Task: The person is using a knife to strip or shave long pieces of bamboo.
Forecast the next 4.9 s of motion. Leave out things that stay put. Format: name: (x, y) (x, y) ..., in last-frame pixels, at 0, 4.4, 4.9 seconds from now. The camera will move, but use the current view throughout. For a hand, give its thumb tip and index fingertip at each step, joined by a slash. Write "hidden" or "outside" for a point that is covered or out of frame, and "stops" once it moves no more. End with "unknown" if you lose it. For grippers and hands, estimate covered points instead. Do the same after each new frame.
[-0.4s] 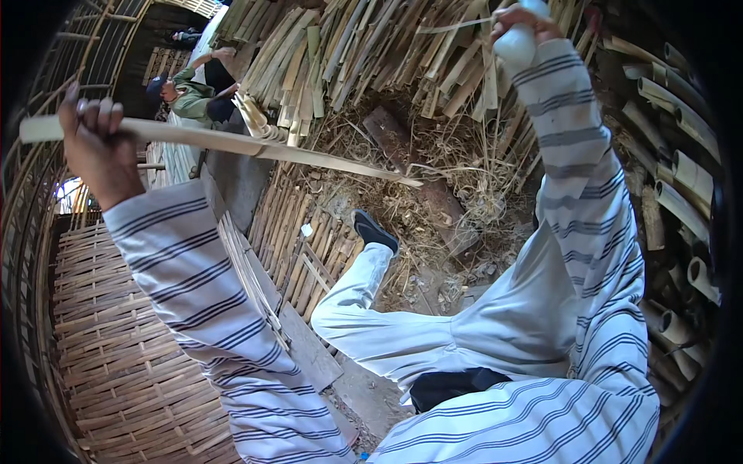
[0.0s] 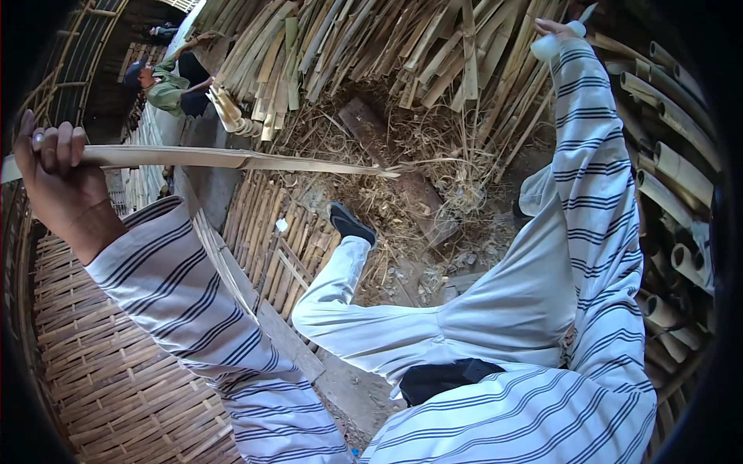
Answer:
long flat bamboo strip: (221, 159) (242, 184) hidden
large knife with gray handle: (574, 28) (374, 184) (284, 196)
left hand: (33, 122)/(38, 153) (73, 203)/(52, 199) unknown
right hand: (530, 19)/(537, 30) (404, 222)/(412, 232) (345, 243)/(355, 234)

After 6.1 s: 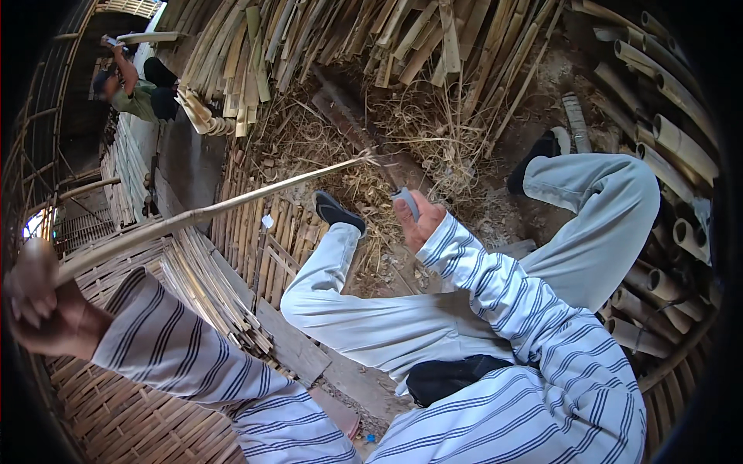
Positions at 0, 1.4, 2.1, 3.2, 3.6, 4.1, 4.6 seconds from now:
long flat bamboo strip: (203, 212) (212, 217) (207, 215) (196, 213) (196, 222) (197, 228) (209, 233)
large knife with gray handle: (371, 151) (334, 182) (382, 169) (370, 170) (362, 161) (376, 156) (367, 171)
right hand: (398, 200)/(406, 201) (371, 221)/(386, 213) (399, 207)/(412, 203) (376, 199)/(391, 197) (382, 206)/(396, 202) (392, 193)/(407, 189) (386, 211)/(402, 205)

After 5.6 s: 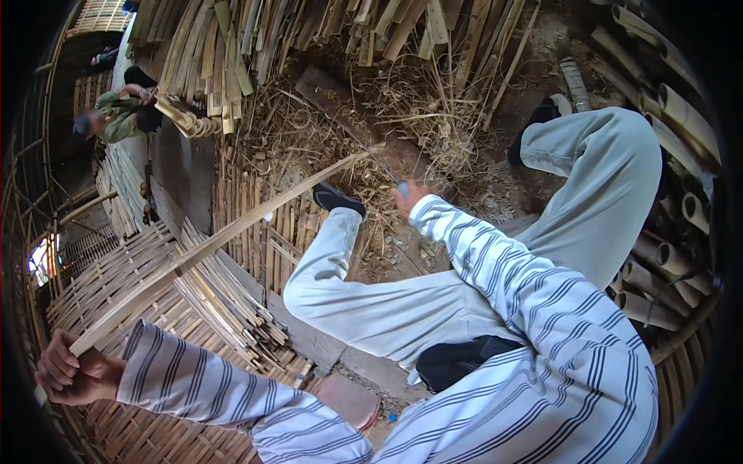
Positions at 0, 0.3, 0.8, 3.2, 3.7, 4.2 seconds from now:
long flat bamboo strip: (203, 249) (207, 252) (204, 262) hidden hidden (217, 273)
large knife with gray handle: (371, 155) (360, 174) (381, 150) (312, 182) (302, 187) (361, 168)
left hand: (45, 371)/(64, 387) (53, 386)/(67, 394) (58, 387)/(78, 400) unknown
right hand: (392, 193)/(408, 185) (379, 205)/(394, 196) (397, 183)/(409, 185) (351, 228)/(370, 215) (359, 224)/(375, 213) (385, 195)/(401, 190)

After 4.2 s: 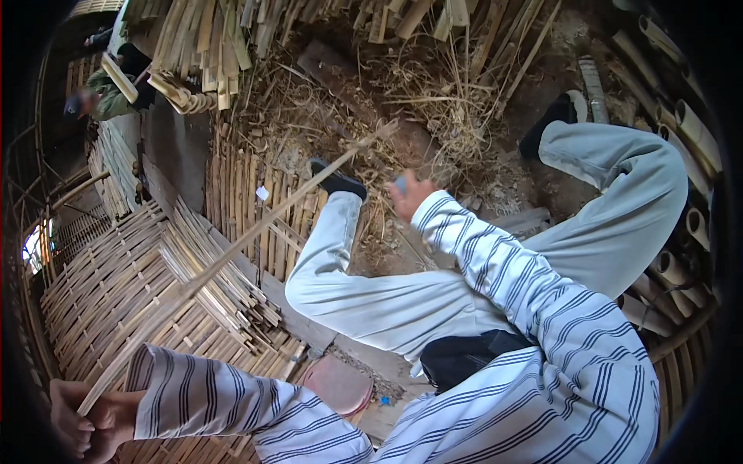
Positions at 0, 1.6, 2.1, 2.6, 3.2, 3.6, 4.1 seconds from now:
long flat bamboo strip: (215, 267) (230, 271) (227, 270) (224, 269) (237, 296) (292, 324) (373, 90)
large knife with gray handle: (369, 153) (342, 143) (352, 156) (379, 138) (441, 71) (472, 52) hidden
right hand: (394, 183)/(410, 178) (374, 177)/(389, 169) (378, 183)/(394, 175) (398, 166)/(415, 162) (420, 112)/(439, 115) (430, 67)/(441, 78) unknown

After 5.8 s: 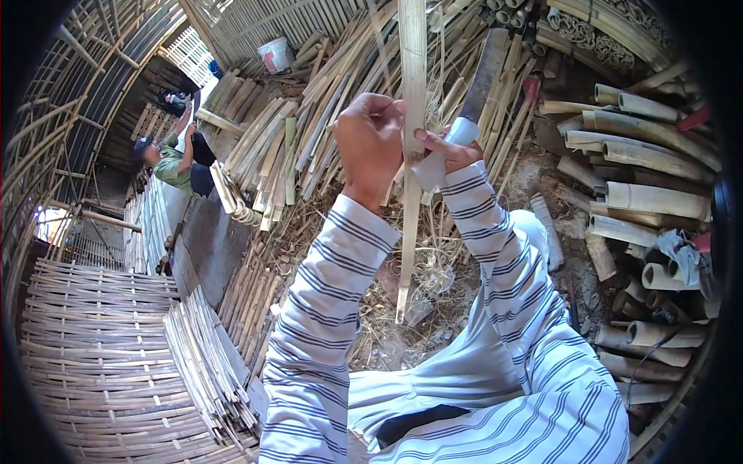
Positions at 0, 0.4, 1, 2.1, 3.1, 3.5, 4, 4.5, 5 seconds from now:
long flat bamboo strip: (412, 151) (425, 158) (394, 158) (268, 216) (246, 234) (244, 238) (172, 261) (183, 232) (182, 196)
large knife with gray handle: (471, 107) (483, 106) (443, 107) (332, 135) (298, 249) (297, 221) (339, 201) (321, 206) (222, 196)
left hand: (395, 106)/(392, 108) (361, 169)/(360, 170) (369, 89)/(349, 69) (206, 125)/(197, 124) (186, 151)/(177, 146) (170, 159)/(158, 151) (22, 188)/(42, 192) (51, 190)/(74, 180) (59, 138)/(86, 144)
right hand: (421, 133)/(442, 133) (433, 129)/(452, 132) (401, 135)/(423, 130) (380, 180)/(385, 211) (310, 259)/(328, 283) (320, 245)/(329, 277) (359, 221)/(363, 253) (333, 229)/(344, 253) (243, 230)/(270, 244)

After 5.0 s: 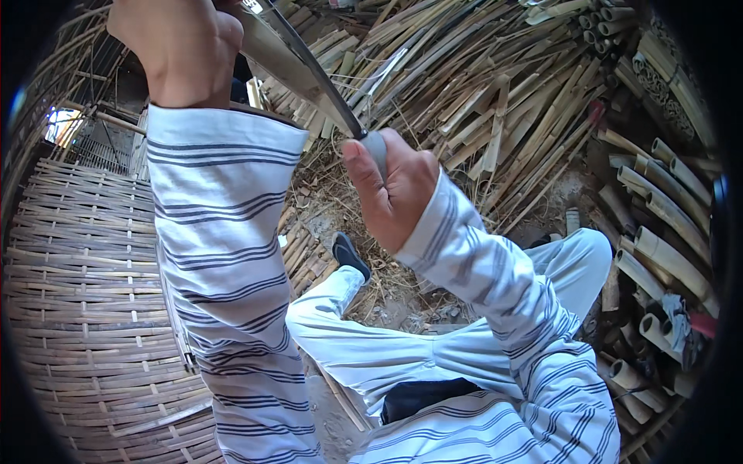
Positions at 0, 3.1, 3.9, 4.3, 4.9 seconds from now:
long flat bamboo strip: (290, 70) (278, 136) (229, 223) (312, 209) (458, 187)
large knife with gray handle: (331, 93) (415, 233) (532, 159) (549, 165) (581, 192)
right hand: (356, 142)/(368, 170) (419, 259)/(427, 271) (505, 187)/(511, 190) (534, 166)/(516, 170) (569, 171)/(551, 175)

